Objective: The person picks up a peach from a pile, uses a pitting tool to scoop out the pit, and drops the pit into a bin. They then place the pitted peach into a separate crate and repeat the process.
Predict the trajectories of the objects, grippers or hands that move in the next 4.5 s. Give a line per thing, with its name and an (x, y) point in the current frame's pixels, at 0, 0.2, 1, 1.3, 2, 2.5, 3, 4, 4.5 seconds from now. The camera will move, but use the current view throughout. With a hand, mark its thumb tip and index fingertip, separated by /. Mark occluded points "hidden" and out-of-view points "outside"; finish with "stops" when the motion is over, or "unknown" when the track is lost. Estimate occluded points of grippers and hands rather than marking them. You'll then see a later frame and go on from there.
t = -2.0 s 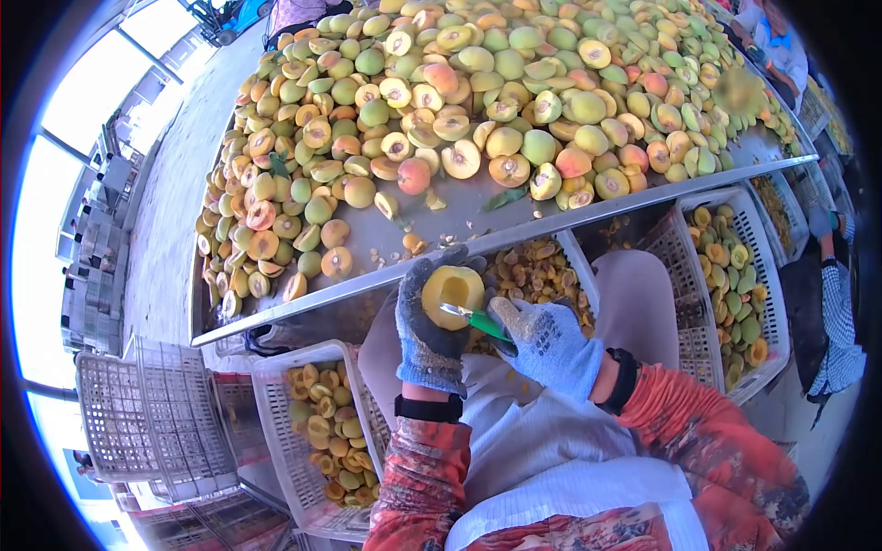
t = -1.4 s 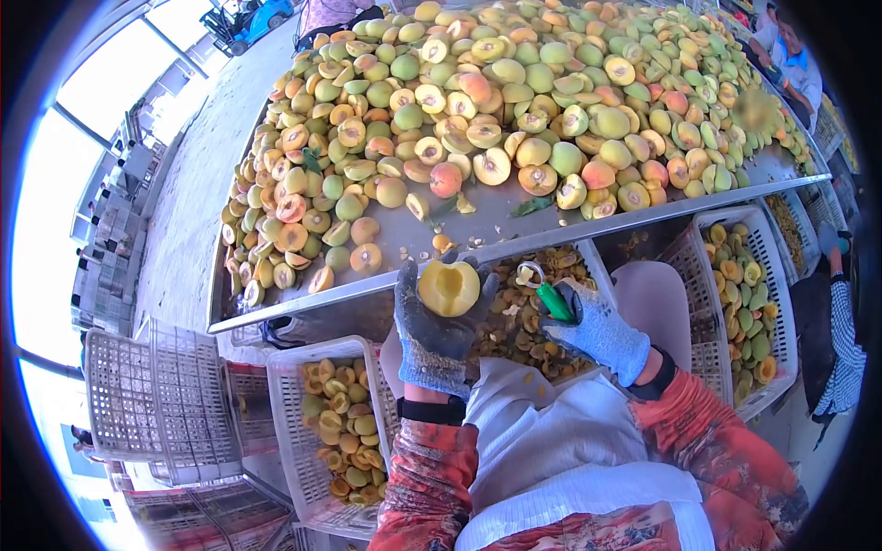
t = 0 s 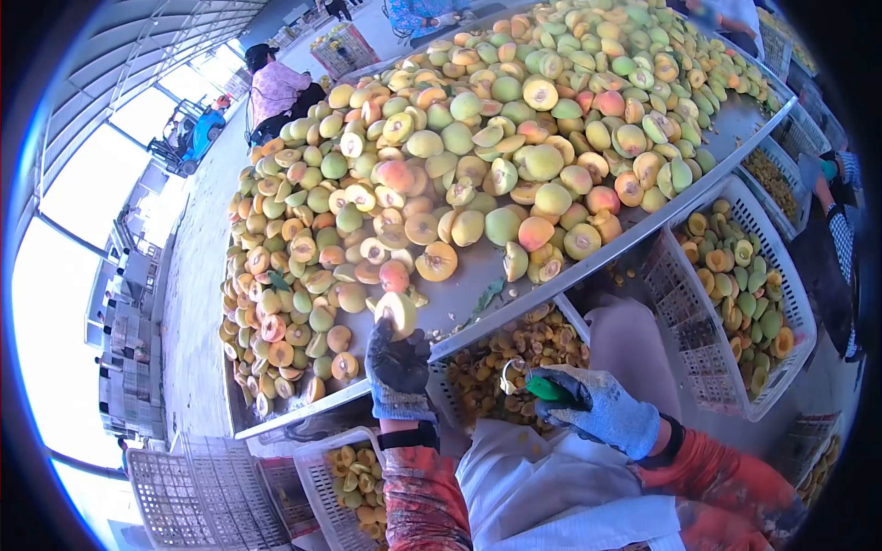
green-handled pitting tool: (535, 384) (511, 406) (449, 474) (450, 432) (453, 439) (455, 429) (467, 426) (492, 389) (493, 389)
yellow peach half: (395, 315) (372, 374) (399, 483) (408, 440) (420, 420) (428, 409) (438, 384) (450, 423) (384, 454)
left hand: (394, 322)/(398, 303) (344, 372)/(364, 340) (399, 457)/(409, 419) (392, 420)/(396, 400) (402, 389)/(414, 372) (401, 374)/(420, 356) (420, 350)/(432, 332) (454, 450)/(451, 376) (383, 449)/(399, 404)
right hand: (544, 416)/(536, 379) (522, 435)/(518, 401) (450, 497)/(463, 473) (473, 455)/(464, 427) (451, 478)/(452, 439) (464, 467)/(455, 427) (470, 465)/(448, 426) (491, 411)/(484, 377) (495, 410)/(501, 383)

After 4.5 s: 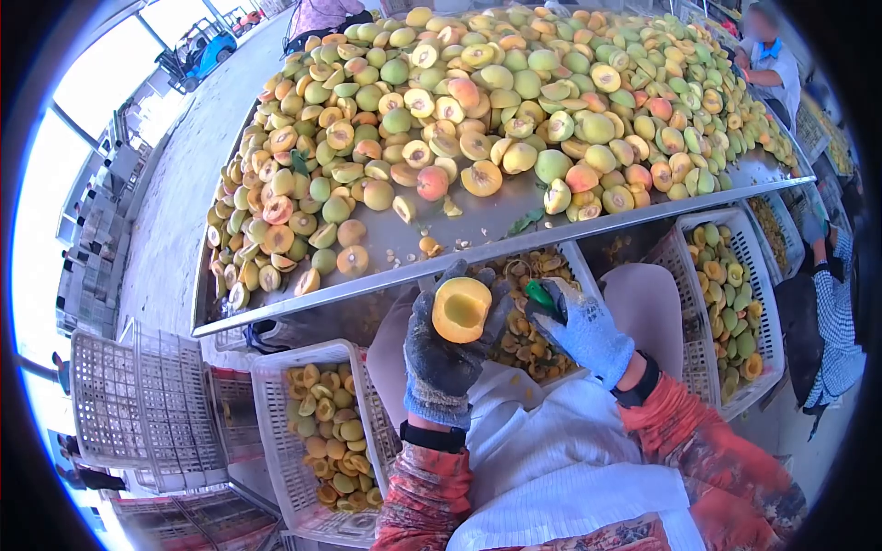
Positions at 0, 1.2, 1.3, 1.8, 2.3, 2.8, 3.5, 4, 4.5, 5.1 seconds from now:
green-handled pitting tool: (537, 293) (596, 294) (602, 291) (608, 289) (597, 298) (578, 314) (585, 324) (614, 294) (618, 295) (572, 302)
yellow peach half: (462, 309) (573, 301) (580, 298) (581, 288) (548, 297) (544, 295) (568, 281) (599, 259) (605, 253) (547, 325)
left hand: (446, 312)/(464, 270) (604, 352)/(555, 252) (611, 350)/(561, 251) (598, 317)/(565, 251) (544, 306)/(535, 276) (511, 293)/(520, 269) (539, 321)/(528, 285) (547, 322)/(544, 297) (545, 322)/(544, 298) (544, 303)/(553, 286)
right hand: (537, 315)/(545, 290) (587, 330)/(576, 295) (591, 332)/(582, 294) (601, 303)/(584, 276) (591, 296)/(580, 287) (579, 299)/(552, 290) (584, 288)/(564, 292) (618, 263)/(597, 265) (620, 260)/(601, 266) (554, 317)/(554, 310)

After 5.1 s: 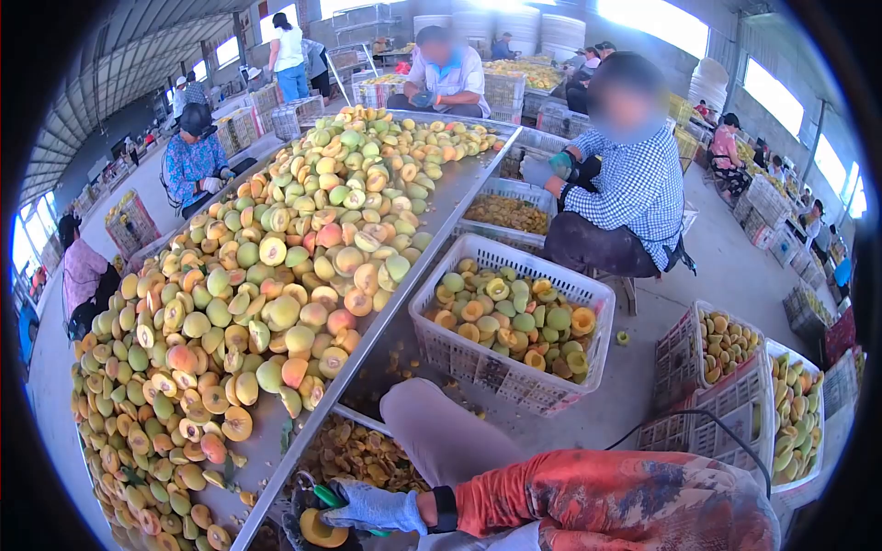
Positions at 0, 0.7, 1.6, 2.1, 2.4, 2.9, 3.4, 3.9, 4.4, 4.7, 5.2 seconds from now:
green-handled pitting tool: (328, 496) (344, 496) (346, 515) (332, 529) (333, 534) (332, 544) (330, 503) (317, 476) (320, 488) (300, 533) (319, 548)
yellow peach half: (322, 526) (300, 531) (307, 521) (301, 529) (306, 529) (301, 532) hidden hidden hidden hidden hidden
orange-yellow peach half: (237, 423) (237, 423) (237, 423) (237, 423) (237, 423) (237, 423) (237, 423) (238, 421) (231, 469) (281, 531) (291, 547)
left hand: (299, 521)/(306, 498) (309, 525)/(287, 511) (265, 517)/(284, 502) (268, 525)/(275, 499) (270, 524)/(279, 501) (269, 527)/(275, 508) outside (235, 424)/(220, 423) (228, 466)/(230, 456) (251, 526)/(255, 508) (266, 548)/(262, 521)
right hand: (320, 519)/(325, 508) (341, 512)/(340, 509) (343, 523)/(348, 525) (350, 545)/(345, 534) (344, 548)/(343, 533) outside/(339, 545) (332, 506)/(331, 512) (322, 486)/(323, 492) (337, 501)/(314, 471) (317, 540)/(313, 524) outside/(332, 544)

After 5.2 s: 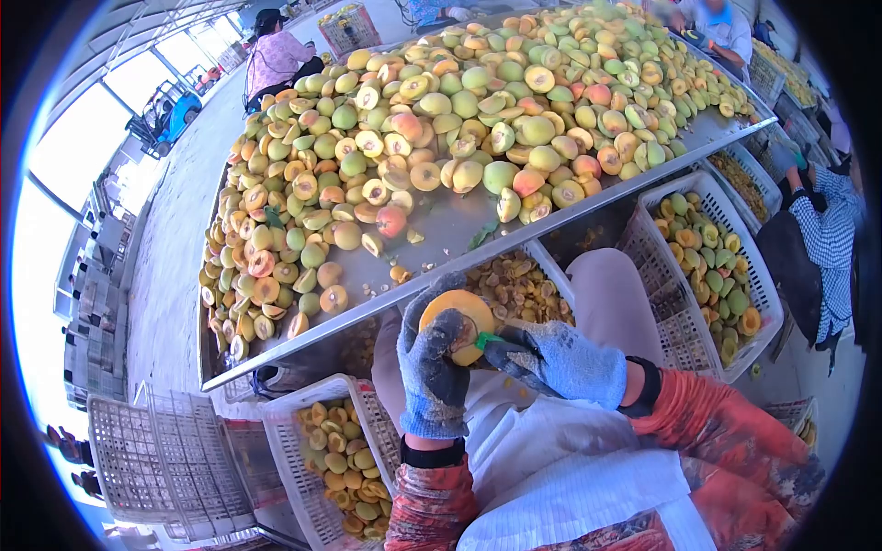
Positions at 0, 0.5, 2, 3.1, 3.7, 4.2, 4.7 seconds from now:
green-handled pitting tool: (487, 342) (500, 335) (506, 282) (493, 295) (501, 293) (482, 301) (493, 295)
orange-yellow peach half: (458, 326) (472, 318) (443, 284) (455, 301) (405, 319) (449, 317) (474, 329)
left hand: (434, 313)/(441, 286) (466, 307)/(459, 293) (409, 266)/(437, 259) (452, 327)/(441, 267) (376, 334)/(397, 301) (450, 345)/(437, 284) (461, 321)/(468, 298)
right hand: (498, 364)/(501, 346) (511, 351)/(512, 314) (507, 308)/(479, 310) (483, 306)/(473, 287) (503, 317)/(502, 279) (469, 315)/(466, 300) (486, 313)/(487, 294)

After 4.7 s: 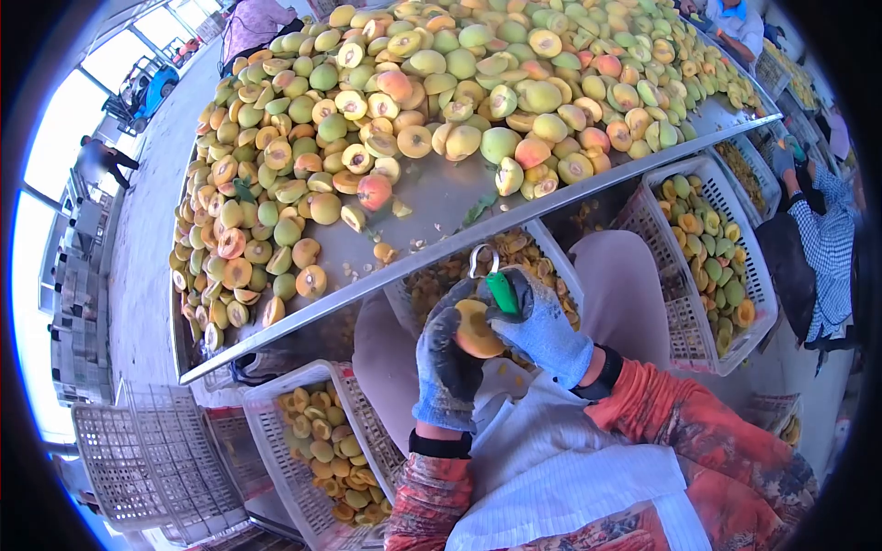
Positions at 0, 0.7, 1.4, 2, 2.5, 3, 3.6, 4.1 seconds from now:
green-handled pitting tool: (499, 287) (479, 318) (479, 306) (495, 273) (512, 285) (524, 277) (493, 324) (514, 338)
orange-yellow peach half: (478, 328) (447, 303) hidden hidden hidden hidden hidden hidden
red-skinned peach half: (373, 191) (373, 191) (373, 191) (389, 195) (422, 188) (431, 200) (458, 316) (490, 320)
left hand: (463, 318)/(469, 288) (405, 280)/(435, 251) (295, 375)/(279, 362) (344, 198)/(339, 183) (384, 215)/(382, 203) (430, 198)/(423, 178) (419, 304)/(437, 274) (469, 299)/(459, 274)
right hand: (490, 307)/(493, 285) (489, 339)/(491, 306) (476, 332)/(478, 311) (503, 298)/(489, 269) (510, 300)/(499, 286) (524, 297)/(519, 263) (501, 352)/(501, 326) (519, 362)/(520, 339)

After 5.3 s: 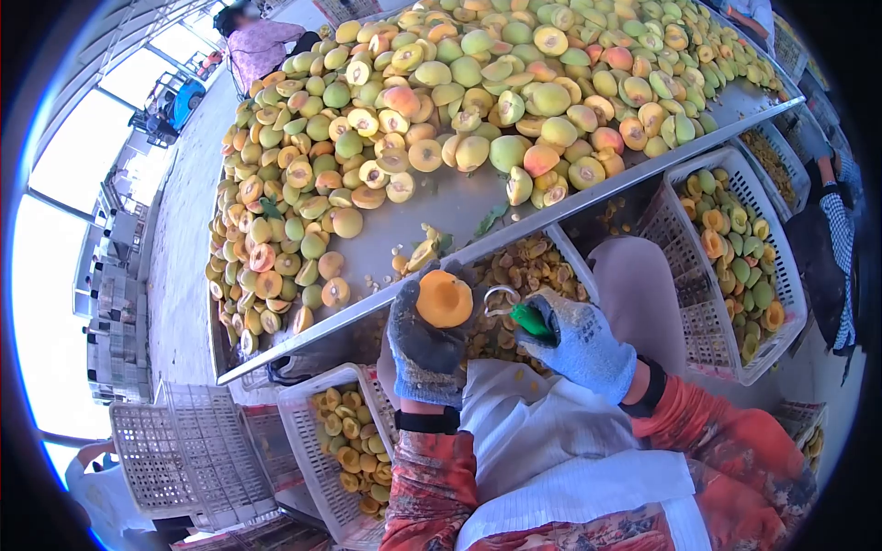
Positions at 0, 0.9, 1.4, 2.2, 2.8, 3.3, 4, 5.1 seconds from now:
green-handled pitting tool: (524, 315) (512, 318) (467, 297) (498, 307) (479, 311) (433, 363) (457, 363) (502, 281)
red-skinned peach half: (444, 299) (409, 321) (433, 332) hidden hidden hidden hidden hidden
small orange peach half: (335, 293) (335, 293) (335, 293) (335, 293) (333, 304) (399, 355) (431, 342) (431, 299)
left hand: (407, 287)/(426, 269) (375, 319)/(393, 290) (409, 327)/(421, 294) (295, 358)/(280, 350) (317, 302)/(331, 285) (367, 337)/(384, 312) (405, 328)/(411, 306) (397, 282)/(421, 263)
right hand: (520, 342)/(528, 305) (507, 344)/(493, 323) (452, 330)/(451, 300) (501, 330)/(494, 295) (485, 338)/(482, 297) (442, 389)/(449, 356) (461, 384)/(472, 348) (501, 325)/(499, 309)

